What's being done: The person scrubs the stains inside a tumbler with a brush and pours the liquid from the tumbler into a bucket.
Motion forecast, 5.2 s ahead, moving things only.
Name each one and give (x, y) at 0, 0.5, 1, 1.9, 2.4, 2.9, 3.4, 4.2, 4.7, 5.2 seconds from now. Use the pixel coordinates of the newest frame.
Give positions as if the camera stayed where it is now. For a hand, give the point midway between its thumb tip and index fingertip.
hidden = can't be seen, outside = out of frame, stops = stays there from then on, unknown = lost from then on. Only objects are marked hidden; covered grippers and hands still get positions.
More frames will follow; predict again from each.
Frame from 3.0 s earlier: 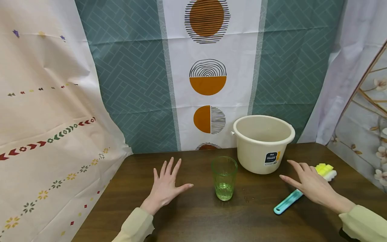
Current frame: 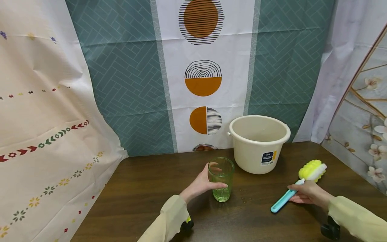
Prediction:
yellow and white sponge brush with teal handle: (299, 184) hidden hidden (307, 147) (294, 145) (283, 146) (274, 149) (263, 149) (260, 144) (254, 146)

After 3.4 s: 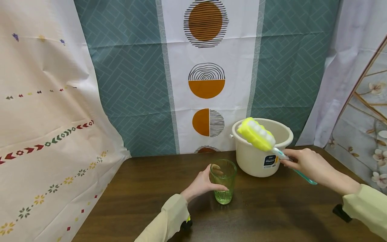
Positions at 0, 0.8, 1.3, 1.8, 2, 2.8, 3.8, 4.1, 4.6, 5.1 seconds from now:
yellow and white sponge brush with teal handle: (277, 152) (266, 151) (263, 147) (257, 148) (256, 148) (252, 146) (239, 146) (235, 148) (233, 153) (232, 159)
right hand: (279, 160) (275, 153) (274, 144) (265, 143) (262, 143) (261, 136) (245, 135) (238, 140) (235, 142) (234, 149)

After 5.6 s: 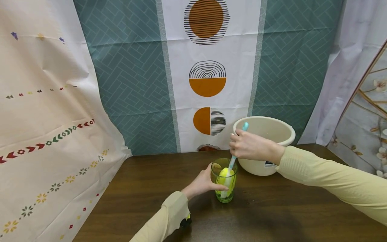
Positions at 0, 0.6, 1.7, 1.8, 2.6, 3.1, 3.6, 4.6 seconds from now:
yellow and white sponge brush with teal handle: (233, 161) (234, 161) (233, 157) (233, 157) (233, 158) (234, 156) (234, 154) (235, 151)
right hand: (235, 150) (237, 152) (237, 146) (237, 147) (238, 147) (239, 145) (238, 145) (242, 138)

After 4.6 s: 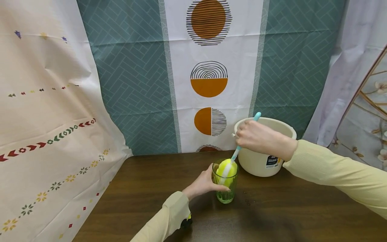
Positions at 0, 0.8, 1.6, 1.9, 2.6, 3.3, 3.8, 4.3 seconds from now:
yellow and white sponge brush with teal handle: (237, 151) (238, 150) (238, 148) (238, 146) (241, 144) (241, 146) (240, 145) (242, 142)
right hand: (244, 138) (247, 137) (245, 135) (244, 134) (252, 132) (250, 134) (249, 134) (254, 133)

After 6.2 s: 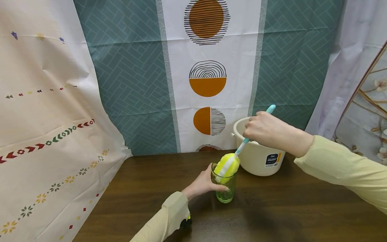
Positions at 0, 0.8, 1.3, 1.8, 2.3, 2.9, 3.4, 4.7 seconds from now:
yellow and white sponge brush with teal handle: (243, 145) (241, 146) (240, 148) (239, 151) (237, 155) (236, 158) (235, 160) (234, 163)
right hand: (254, 135) (252, 138) (249, 140) (247, 142) (244, 145) (242, 148) (240, 150) (238, 152)

